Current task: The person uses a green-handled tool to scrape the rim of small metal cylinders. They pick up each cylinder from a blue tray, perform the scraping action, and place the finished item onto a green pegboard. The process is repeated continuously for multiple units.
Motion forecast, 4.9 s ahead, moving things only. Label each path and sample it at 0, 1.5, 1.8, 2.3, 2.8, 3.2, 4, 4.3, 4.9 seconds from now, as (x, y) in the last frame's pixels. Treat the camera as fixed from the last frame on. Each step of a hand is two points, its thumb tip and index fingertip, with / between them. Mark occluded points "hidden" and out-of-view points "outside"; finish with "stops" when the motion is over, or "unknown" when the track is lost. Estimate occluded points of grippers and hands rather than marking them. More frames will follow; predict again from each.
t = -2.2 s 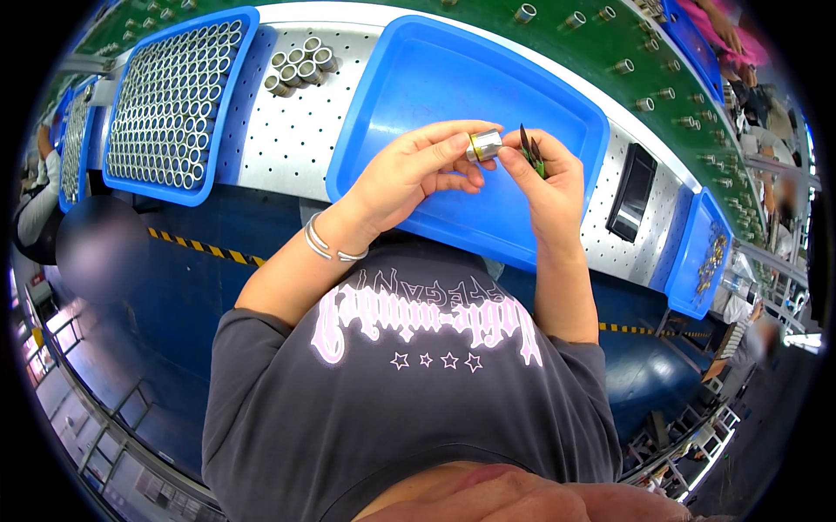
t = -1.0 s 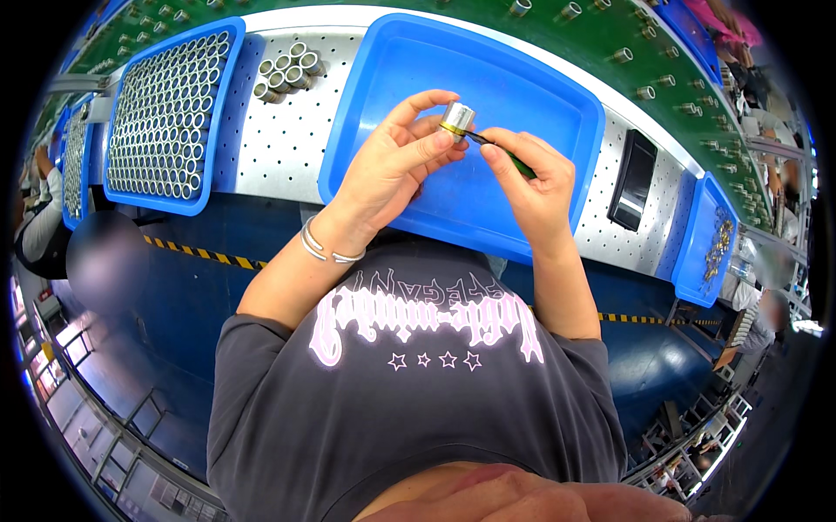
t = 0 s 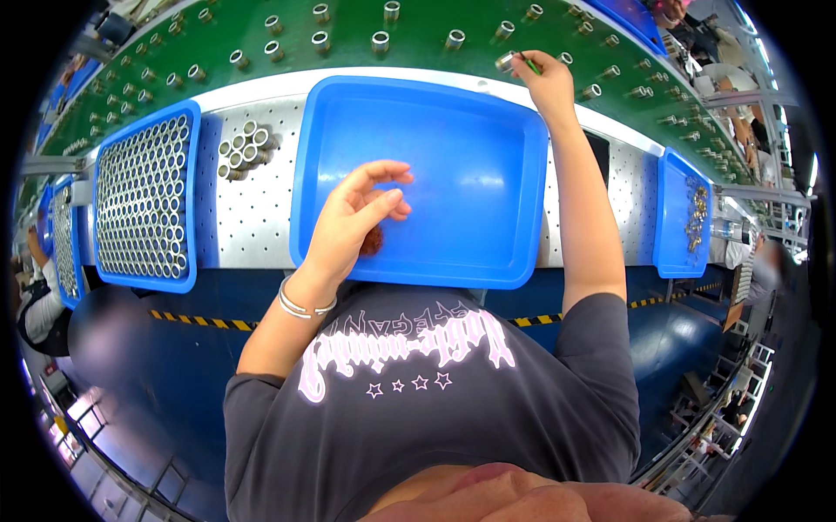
green-handled snips: (532, 64) (434, 209) (463, 191) (467, 193) (471, 192) (471, 192) (534, 148) (524, 169) (513, 158)
small metal cylinder: (507, 61) (537, 79) stops
small metal cylinder: hidden (410, 191) (397, 184) (397, 181) (427, 216) (408, 196) (398, 183) (396, 180) (402, 191)
left hand: (398, 194)/(403, 169) (414, 214)/(408, 170) (394, 200)/(395, 162) (387, 196)/(394, 158) (419, 230)/(416, 171) (410, 218)/(406, 172) (396, 200)/(398, 162) (389, 194)/(393, 160) (400, 208)/(399, 168)
right hand: (513, 60)/(512, 59) (423, 204)/(420, 192) (431, 199)/(431, 197) (438, 196)/(438, 195) (443, 204)/(435, 187) (443, 198)/(453, 192) (507, 142)/(496, 148) (490, 172)/(482, 174) (472, 163)/(459, 152)

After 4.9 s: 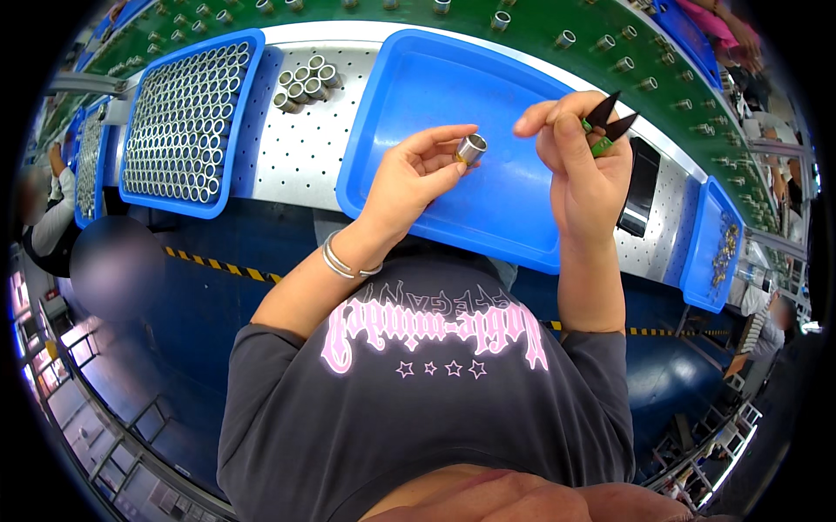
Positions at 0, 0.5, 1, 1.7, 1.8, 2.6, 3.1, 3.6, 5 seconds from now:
green-handled snips: (602, 128) (509, 157) (513, 163) (500, 161) (501, 164) (511, 158) (535, 161) (511, 159) (575, 53)
small metal cylinder: (470, 149) (458, 129) (472, 137) (465, 140) (462, 141) (467, 133) (474, 142) (468, 124) (545, 44)
left hand: (467, 163)/(470, 126) (453, 143)/(451, 110) (461, 152)/(457, 117) (456, 148)/(454, 113) (456, 150)/(455, 117) (466, 158)/(468, 120) (467, 158)/(480, 129) (464, 144)/(464, 111) (478, 179)/(482, 175)
right hand: (565, 123)/(551, 111) (489, 159)/(492, 142) (495, 160)/(494, 151) (479, 166)/(484, 151) (482, 168)/(486, 150) (496, 160)/(497, 141) (516, 154)/(517, 139) (494, 160)/(495, 143) (557, 50)/(551, 48)

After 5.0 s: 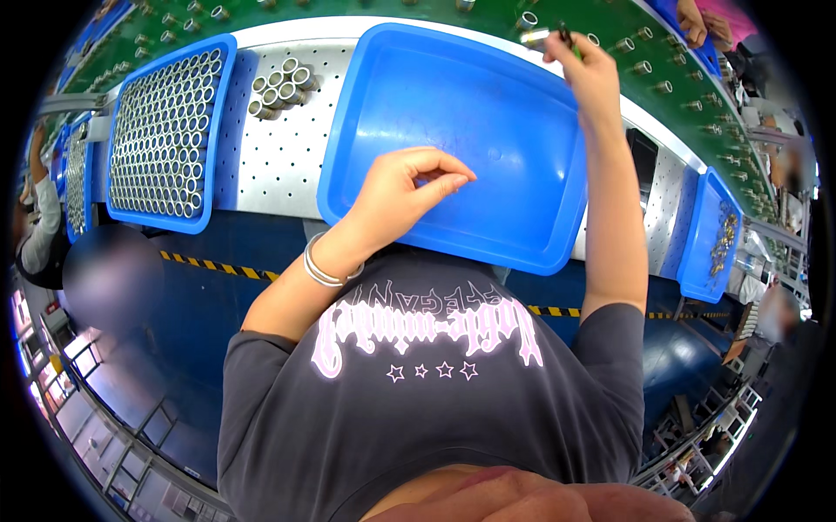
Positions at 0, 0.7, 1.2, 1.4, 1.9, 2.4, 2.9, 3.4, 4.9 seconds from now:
green-handled snips: (570, 43) (607, 60) (521, 145) (467, 179) (514, 164) (536, 148) (533, 141) (596, 115) (500, 155)
small metal cylinder: (536, 38) (579, 30) stops
small metal cylinder: hidden (586, 48) (465, 150) (466, 143) (451, 141) (472, 160) (456, 143) (453, 140) (446, 128)
left hand: (464, 183)/(470, 177) (459, 180)/(469, 157) (464, 174)/(465, 127) (458, 176)/(460, 126) (442, 152)/(449, 116) (461, 171)/(460, 117) (454, 163)/(457, 122) (451, 160)/(455, 117) (442, 144)/(441, 106)
right hand: (549, 40)/(543, 37) (592, 51)/(596, 50) (488, 152)/(484, 135) (467, 173)/(456, 155) (479, 165)/(480, 160) (503, 150)/(498, 125) (502, 143)/(506, 144) (564, 102)/(552, 110) (478, 152)/(480, 141)

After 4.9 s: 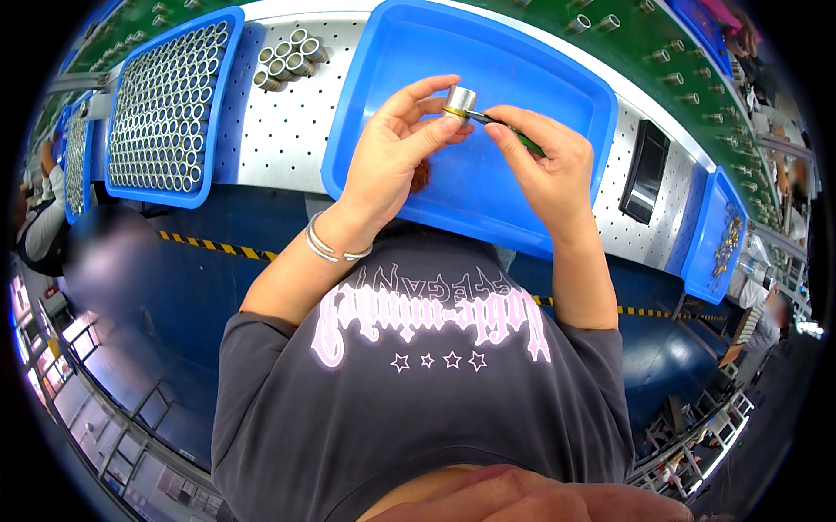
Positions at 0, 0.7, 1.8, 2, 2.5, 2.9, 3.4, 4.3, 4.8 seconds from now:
green-handled snips: (515, 133) (515, 136) (514, 126) (513, 130) (534, 131) (513, 134) (508, 137) (605, 142) (550, 154)
small metal cylinder: (460, 103) (463, 107) (464, 110) (464, 112) (468, 119) (458, 102) (455, 106) (502, 125) (468, 112)
left hand: (455, 118)/(454, 81) (457, 120)/(458, 85) (462, 125)/(467, 88) (465, 131)/(472, 93) (467, 129)/(478, 97) (460, 117)/(461, 80) (463, 124)/(465, 79) (501, 143)/(508, 114) (469, 126)/(474, 86)
right hand: (492, 129)/(495, 118) (494, 130)/(497, 120) (494, 130)/(500, 112) (496, 134)/(500, 113) (507, 123)/(516, 103) (490, 134)/(494, 114) (493, 132)/(495, 120) (569, 124)/(572, 109) (520, 136)/(528, 112)

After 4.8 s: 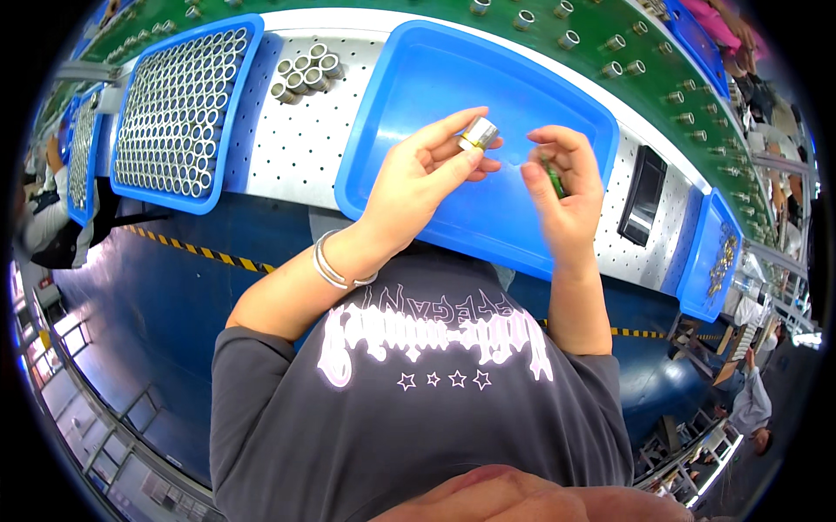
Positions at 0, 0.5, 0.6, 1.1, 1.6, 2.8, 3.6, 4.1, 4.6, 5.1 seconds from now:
green-handled snips: (553, 177) (563, 141) (605, 87) (636, 64) (613, 92) (552, 169) (576, 174) (566, 166) (597, 117) (635, 172)
small metal cylinder: (478, 136) (532, 123) (580, 66) (614, 44) stops
small metal cylinder: (611, 69) (611, 69) (611, 69) (611, 69) (574, 81) (476, 140) (496, 157) (494, 155) (496, 161) (483, 140)
left hand: (478, 150)/(483, 111) (490, 167)/(480, 106) (481, 168)/(474, 119) (463, 164)/(499, 141) (482, 152)/(488, 129) (470, 150)/(477, 116) (489, 172)/(493, 118) (491, 176)/(499, 131) (492, 177)/(494, 125) (478, 152)/(484, 115)
right hand: (525, 160)/(533, 138) (543, 124)/(537, 118) (580, 77)/(577, 74) (619, 55)/(622, 55) (592, 87)/(590, 84) (513, 167)/(514, 166) (539, 175)/(540, 150) (535, 164)/(538, 163) (569, 106)/(562, 108) (595, 157)/(587, 154)

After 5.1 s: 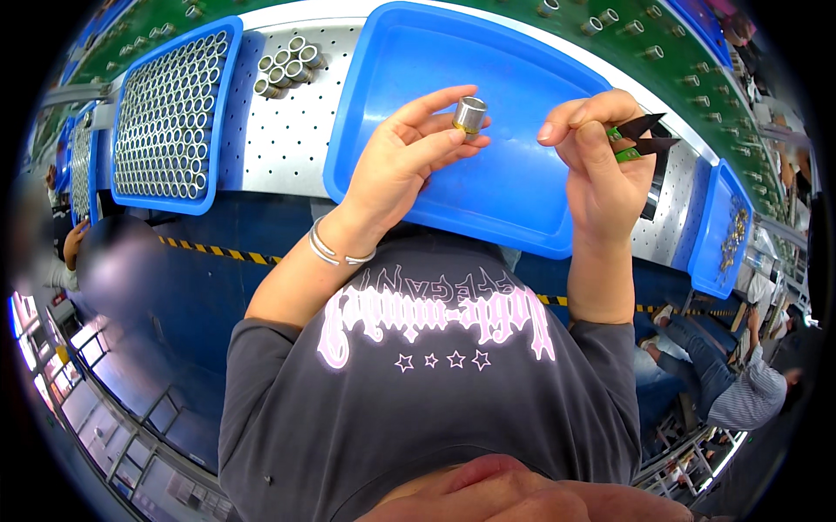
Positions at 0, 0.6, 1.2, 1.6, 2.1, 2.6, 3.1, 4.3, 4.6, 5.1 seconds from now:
green-handled snips: (631, 140) (602, 100) (484, 132) (514, 110) (507, 129) (518, 131) (509, 125) (522, 140) (546, 121) (514, 135)
small metal cylinder: (470, 116) (471, 117) (461, 104) (455, 101) (455, 103) (457, 105) (462, 106) (465, 116) (461, 104) (461, 107)
left hand: (464, 129)/(470, 90) (466, 134)/(468, 93) (453, 129)/(458, 90) (451, 116)/(452, 83) (453, 118)/(448, 81) (454, 120)/(453, 83) (453, 118)/(457, 84) (460, 132)/(476, 95) (460, 122)/(466, 88) (465, 128)/(461, 81)
right hand: (586, 125)/(577, 122) (601, 83)/(576, 62) (482, 132)/(468, 109) (488, 118)/(491, 94) (488, 128)/(492, 116) (491, 130)/(494, 117) (489, 132)/(491, 117) (511, 137)/(507, 117) (508, 124)/(523, 98) (492, 131)/(494, 119)

